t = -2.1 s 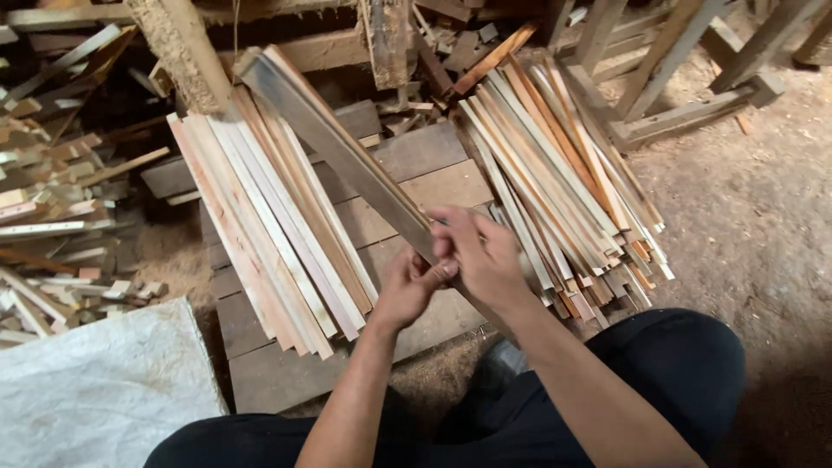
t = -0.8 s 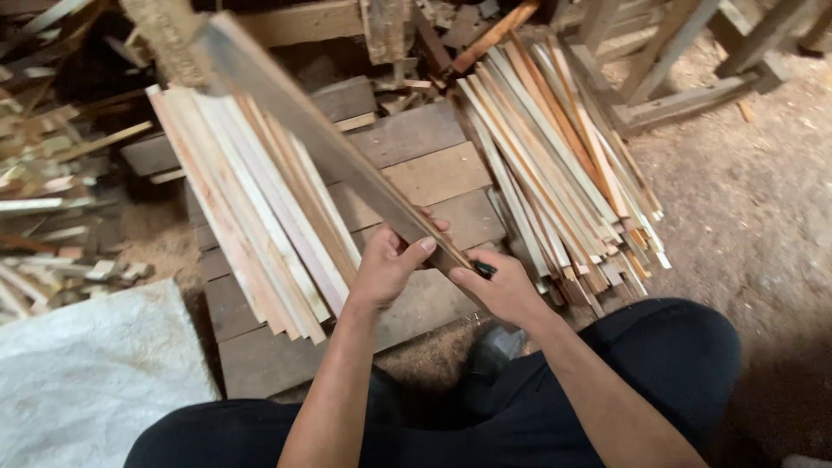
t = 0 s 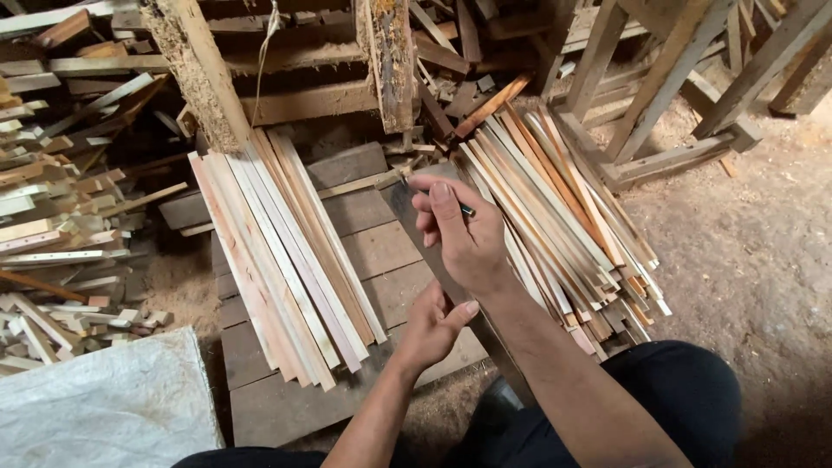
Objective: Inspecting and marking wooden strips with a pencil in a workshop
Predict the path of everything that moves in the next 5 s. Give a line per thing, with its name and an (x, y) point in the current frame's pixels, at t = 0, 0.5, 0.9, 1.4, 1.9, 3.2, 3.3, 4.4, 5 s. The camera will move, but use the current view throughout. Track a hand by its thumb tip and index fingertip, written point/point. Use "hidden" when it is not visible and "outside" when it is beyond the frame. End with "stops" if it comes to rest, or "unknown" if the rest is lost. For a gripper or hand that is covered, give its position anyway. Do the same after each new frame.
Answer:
dark green pencil: (455, 204) (439, 210) (476, 287) (470, 315) hidden (359, 265) (383, 263) (581, 249) (583, 262)
dark wooden template strip: (455, 286) (445, 288) (382, 253) (398, 280) (409, 301) stops
tan wooden strip: (468, 281) (460, 281) (396, 246) (415, 271) (457, 295) (340, 230) (338, 227) (319, 228) (319, 228)
left hand: (471, 310)/(466, 282) (462, 309)/(456, 290) (413, 269)/(402, 247) (398, 261)/(392, 259) (408, 300)/(406, 304) (334, 270)/(336, 265) (334, 265)/(336, 262) (505, 284)/(494, 265) (510, 275)/(504, 264)
right hand: (438, 184)/(412, 182) (412, 188)/(392, 195) (459, 272)/(443, 293) (454, 309)/(450, 330) (463, 310)/(465, 317) (358, 261)/(359, 268) (356, 258)/(359, 264) (575, 243)/(579, 233) (570, 260)/(569, 265)

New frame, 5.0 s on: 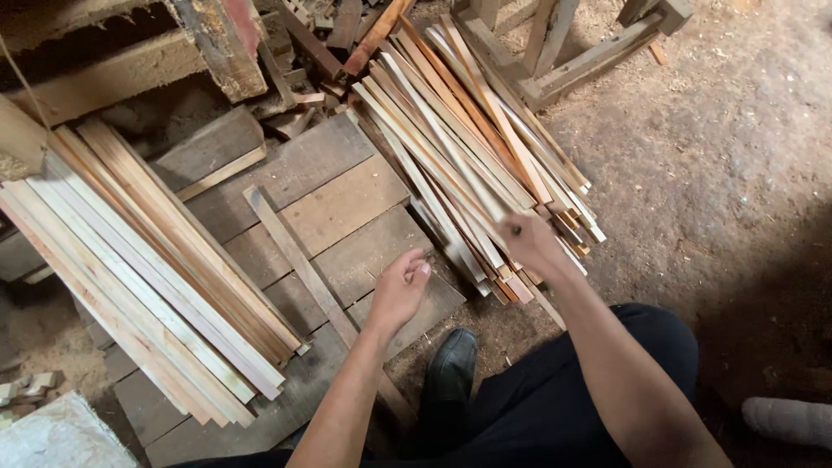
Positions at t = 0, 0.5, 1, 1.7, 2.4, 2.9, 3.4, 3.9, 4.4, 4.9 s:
dark green pencil: (514, 229) (419, 341) (376, 339) (392, 338) (371, 385) (394, 348) (373, 348) (374, 339) (383, 332) (393, 324)
dark wooden template strip: (328, 304) (328, 304) (328, 304) (315, 255) (260, 290) (241, 294) (223, 243) (177, 276) (151, 276) (99, 292)
pale wooden strip: (474, 185) (379, 229) (219, 271) (184, 300) (250, 296) (230, 296) (217, 248) (161, 278) (135, 280) (77, 298)
left hand: (426, 272)/(421, 254) (390, 281)/(389, 260) (269, 315)/(255, 289) (250, 324)/(233, 296) (316, 343)/(311, 307) (285, 344)/(275, 307) (327, 340)/(332, 315) (295, 336)/(291, 308) (276, 329)/(268, 302) (246, 333)/(235, 305)
right hand: (498, 230)/(500, 234) (400, 365)/(391, 361) (349, 340)/(363, 342) (365, 350)/(381, 311) (355, 384)/(351, 349) (364, 354)/(371, 322) (339, 345)/(341, 334) (341, 333)/(329, 328) (357, 316)/(344, 322) (377, 310)/(368, 326)

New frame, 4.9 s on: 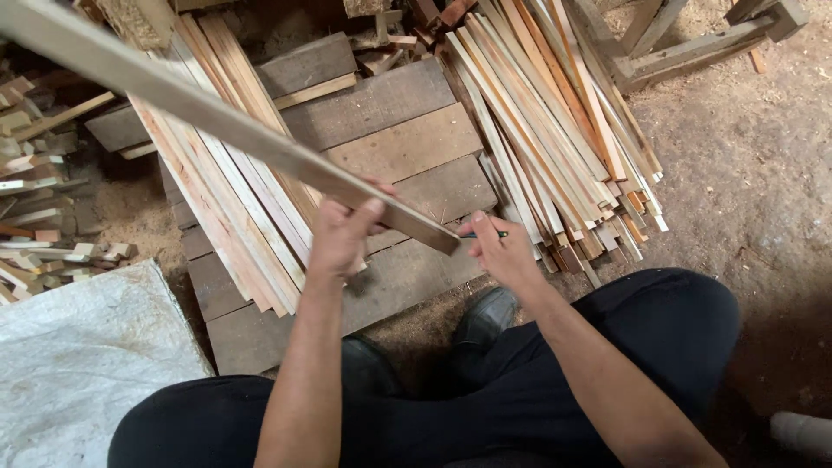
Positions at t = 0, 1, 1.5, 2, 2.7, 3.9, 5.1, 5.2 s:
dark green pencil: (485, 234) (505, 228) (473, 250) (444, 203) (458, 219) (466, 209) (493, 217) (483, 201)
dark wooden template strip: (266, 146) (265, 150) (303, 160) (358, 171) (316, 164) (381, 197) (387, 194) (421, 215)
pale wooden strip: (273, 134) (271, 137) (309, 147) (368, 159) (324, 152) (389, 185) (396, 183) (430, 204)
left hand: (382, 200)/(375, 177) (387, 198)/(380, 177) (385, 208)/(381, 186) (442, 245)/(440, 237) (409, 215)/(411, 206) (440, 226)/(436, 215) (434, 222)/(435, 210) (468, 247)/(459, 246)
right hand: (475, 218)/(460, 234) (492, 208)/(472, 227) (450, 257)/(451, 250) (428, 176)/(403, 192) (441, 198)/(423, 217) (445, 186)/(425, 200) (484, 189)/(454, 205) (490, 178)/(451, 197)

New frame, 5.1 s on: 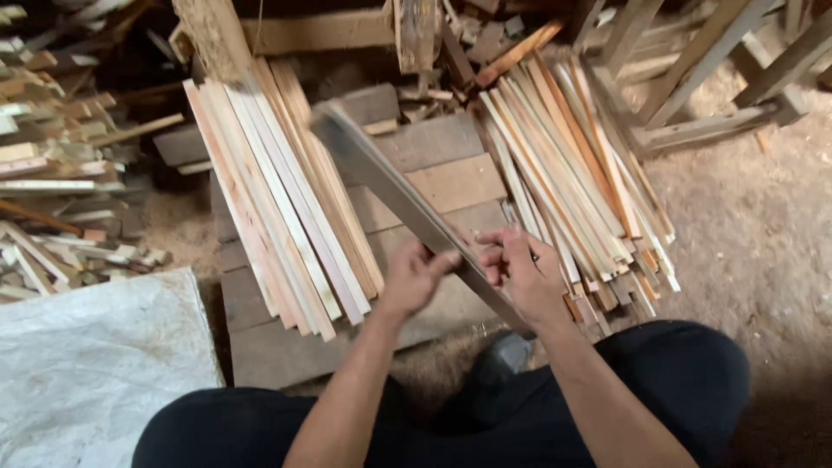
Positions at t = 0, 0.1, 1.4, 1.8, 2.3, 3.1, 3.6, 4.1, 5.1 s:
dark green pencil: (517, 252) (512, 236) (508, 287) (507, 290) (508, 293) (528, 274) (479, 213) (493, 230) (492, 269)
dark wooden template strip: (422, 224) (451, 244) (429, 242) (426, 241) (423, 239) (449, 254) (466, 281) (460, 267) (467, 261)
pale wooden strip: (432, 214) (461, 235) (434, 231) (434, 232) (430, 229) (456, 245) (481, 271) (472, 257) (477, 250)
left hand: (463, 252)/(464, 242) (493, 277)/(484, 276) (448, 249)/(438, 228) (447, 249)/(438, 225) (450, 249)/(441, 225) (460, 259)/(453, 227) (475, 295)/(476, 273) (472, 281)/(467, 262) (472, 290)/(463, 276)
right hand: (511, 226)/(482, 239) (520, 215)/(482, 230) (480, 282)/(489, 265) (476, 284)/(491, 269) (478, 288)/(492, 269) (500, 272)/(507, 250) (465, 186)/(432, 196) (470, 199)/(439, 217) (482, 259)/(474, 275)

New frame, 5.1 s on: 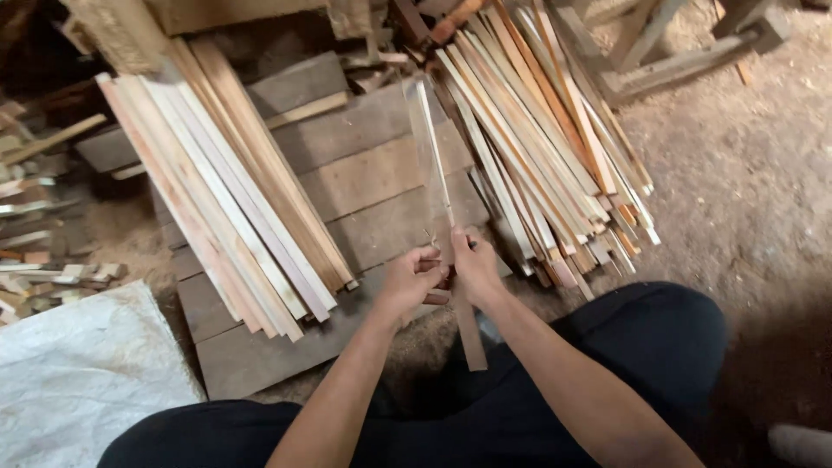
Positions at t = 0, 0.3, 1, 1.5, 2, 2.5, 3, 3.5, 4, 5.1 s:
dark green pencil: (469, 242) (473, 241) (458, 237) (397, 255) (326, 276) (326, 256) (509, 219) (579, 221) (573, 219) (431, 293)
dark wooden template strip: (445, 234) (444, 239) (403, 204) (411, 189) stops
pale wooden strip: (452, 224) (454, 232) (437, 234) (303, 203) (266, 206) (258, 187) hidden hidden hidden hidden
pale wooden strip: hidden hidden hidden hidden hidden hidden (537, 149) (540, 136) (530, 142) (334, 191)
left hand: (448, 268)/(438, 254) (444, 277)/(442, 264) (430, 249)/(432, 260) (348, 262)/(336, 257) (305, 267)/(294, 262) (293, 243)/(275, 230) (466, 240)/(455, 225) (514, 231)/(505, 220) (518, 218)/(511, 214) (372, 233)/(369, 213)
right hand: (458, 233)/(451, 250) (452, 236)/(449, 250) (438, 231)/(448, 236) (368, 288)/(360, 277) (320, 284)/(306, 271) (328, 261)/(311, 248) (496, 222)/(496, 218) (575, 222)/(579, 216) (558, 230)/(559, 224) (410, 319)/(430, 303)

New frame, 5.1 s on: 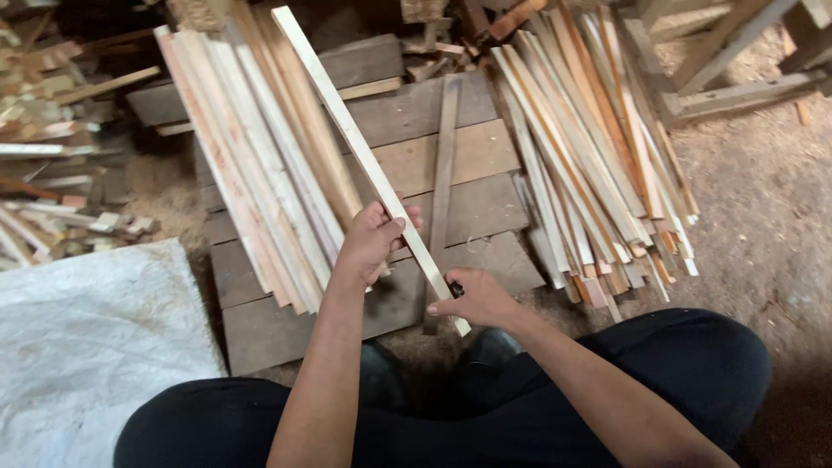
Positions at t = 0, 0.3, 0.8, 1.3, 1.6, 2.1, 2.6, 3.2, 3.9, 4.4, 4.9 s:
dark green pencil: (455, 289) (454, 253) (494, 245) (525, 244) (499, 270) (490, 268) (491, 277) (481, 254) (513, 242) (483, 236) (523, 246)
dark wooden template strip: (441, 202) (443, 196) (476, 187) (510, 166) (420, 141) (372, 185) (362, 183) (360, 140) (294, 147) (353, 144) (287, 146)
pale wooden strip: (373, 175) (336, 182) (337, 182) (390, 201) (390, 190) (370, 179) (362, 176) (369, 134) (304, 139) (367, 137) (298, 138)
left hand: (404, 222)/(402, 202) (386, 220)/(369, 214) (382, 213)/(376, 207) (418, 225)/(414, 209) (444, 235)/(434, 217) (430, 228)/(422, 205) (416, 218)/(407, 193) (452, 238)/(452, 221) (404, 210)/(397, 190) (463, 241)/(460, 220) (407, 206)/(401, 186)
right hand: (431, 312)/(452, 299) (431, 255)/(449, 258) (474, 251)/(496, 240) (493, 236)/(521, 230) (467, 265)/(487, 241) (468, 273)/(477, 249) (463, 270)/(471, 246) (457, 254)/(462, 242) (494, 231)/(491, 213) (466, 225)/(457, 225) (510, 229)/(495, 237)

